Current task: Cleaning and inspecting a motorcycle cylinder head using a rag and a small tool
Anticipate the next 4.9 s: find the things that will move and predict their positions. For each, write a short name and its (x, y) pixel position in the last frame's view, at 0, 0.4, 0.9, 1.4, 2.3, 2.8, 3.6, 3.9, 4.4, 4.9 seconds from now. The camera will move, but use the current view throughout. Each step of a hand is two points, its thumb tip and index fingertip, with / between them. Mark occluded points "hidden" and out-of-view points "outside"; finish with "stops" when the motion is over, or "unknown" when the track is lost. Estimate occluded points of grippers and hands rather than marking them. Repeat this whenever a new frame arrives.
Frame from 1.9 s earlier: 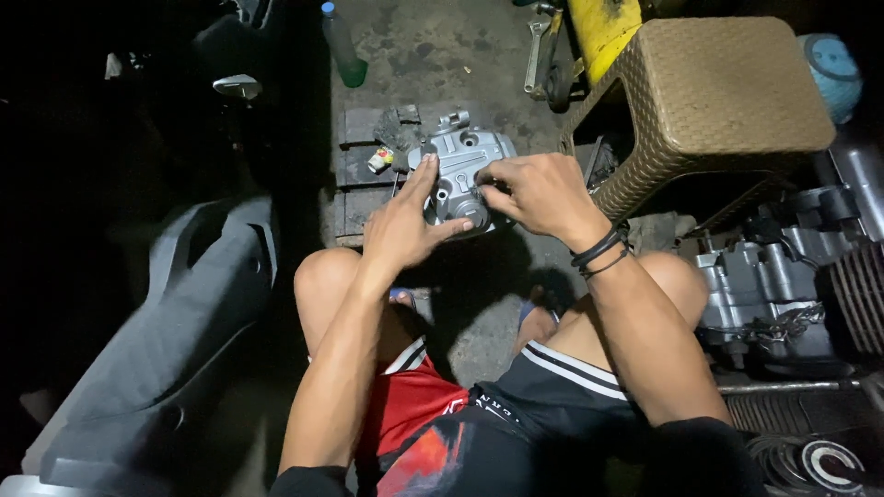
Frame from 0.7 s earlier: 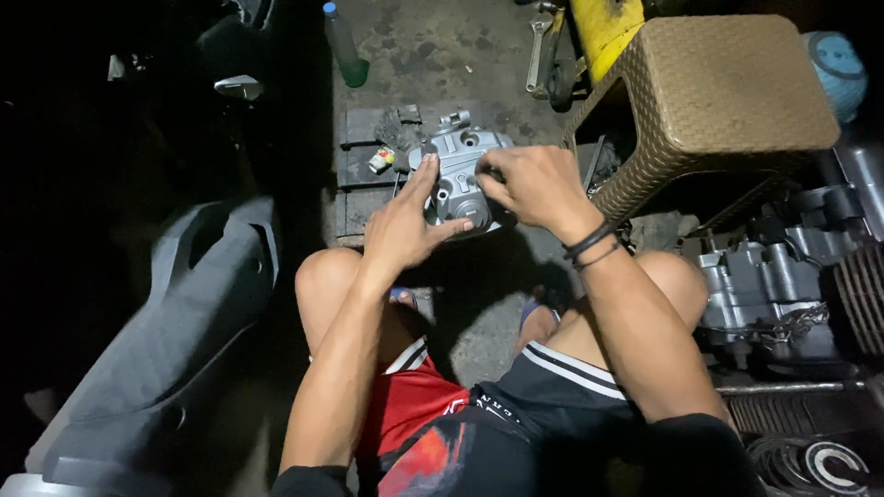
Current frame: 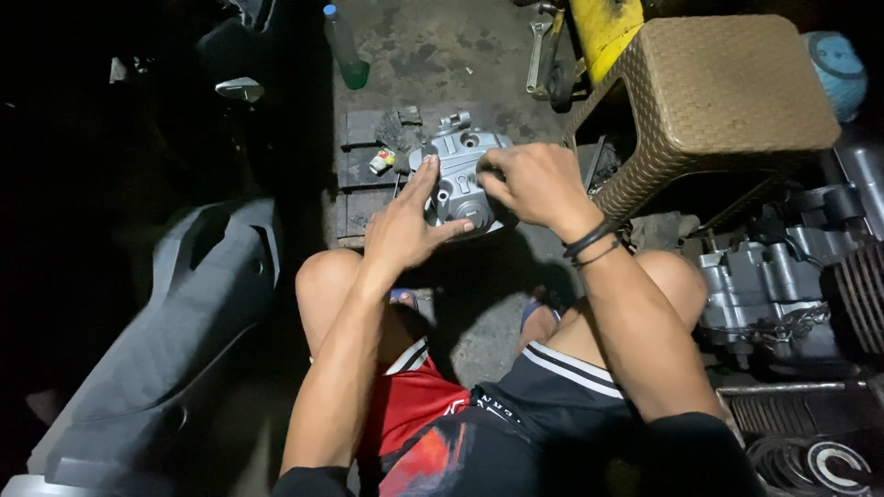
small metal hand tool: (492, 173) (488, 167) (475, 168) (477, 177) hidden hidden hidden hidden hidden hidden
right hand: (483, 178)/(502, 177) (480, 172)/(489, 166) (469, 174)/(482, 173) (473, 182)/(489, 180) (472, 169)/(485, 163) (472, 169)/(488, 169) (471, 178)/(482, 173) (476, 184)/(491, 178) stops

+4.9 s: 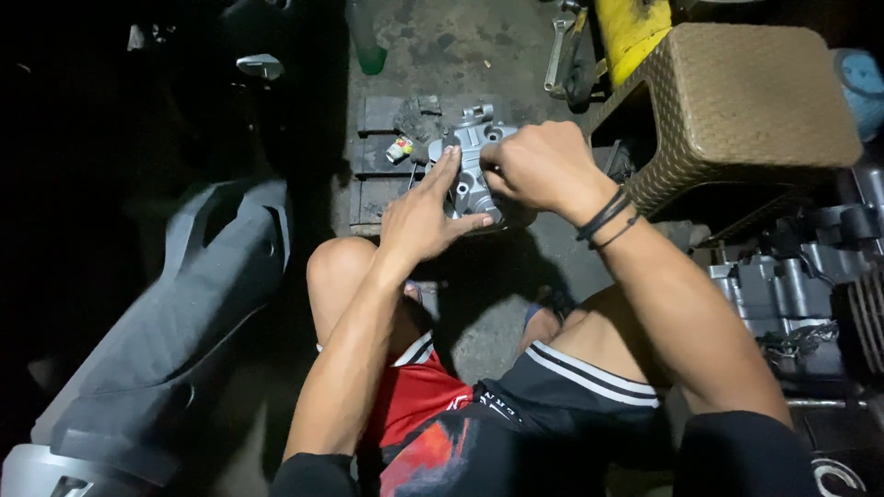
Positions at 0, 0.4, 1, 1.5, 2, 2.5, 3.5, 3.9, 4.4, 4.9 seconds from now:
right hand: (493, 175)/(514, 173) (491, 175)/(509, 173) (492, 181)/(510, 174) (490, 174)/(515, 172) (493, 175)/(514, 173) (526, 152)/(533, 137) (495, 175)/(502, 165) (490, 165)/(504, 161) (495, 168)/(506, 167) (486, 159)/(498, 161)

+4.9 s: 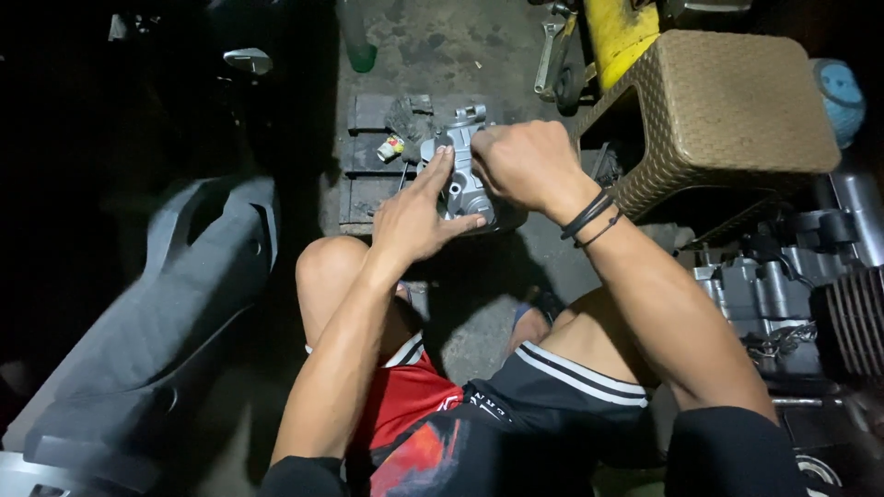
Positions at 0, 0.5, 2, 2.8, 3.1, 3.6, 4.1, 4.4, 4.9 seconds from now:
small metal hand tool: hidden hidden hidden hidden hidden (574, 117) (553, 155) (555, 183) (569, 148)
left hand: (479, 221)/(449, 151) (476, 221)/(449, 151) (479, 220)/(424, 140) (472, 219)/(419, 138) (475, 223)/(420, 139) (476, 231)/(433, 145) (474, 226)/(439, 156) stops
right hand: (480, 159)/(492, 161) (488, 157)/(504, 166) (496, 149)/(510, 146) (455, 159)/(474, 155) (464, 154)/(475, 148) (560, 120)/(572, 115) (546, 157)/(551, 153) (547, 192)/(555, 183) (568, 156)/(571, 143)

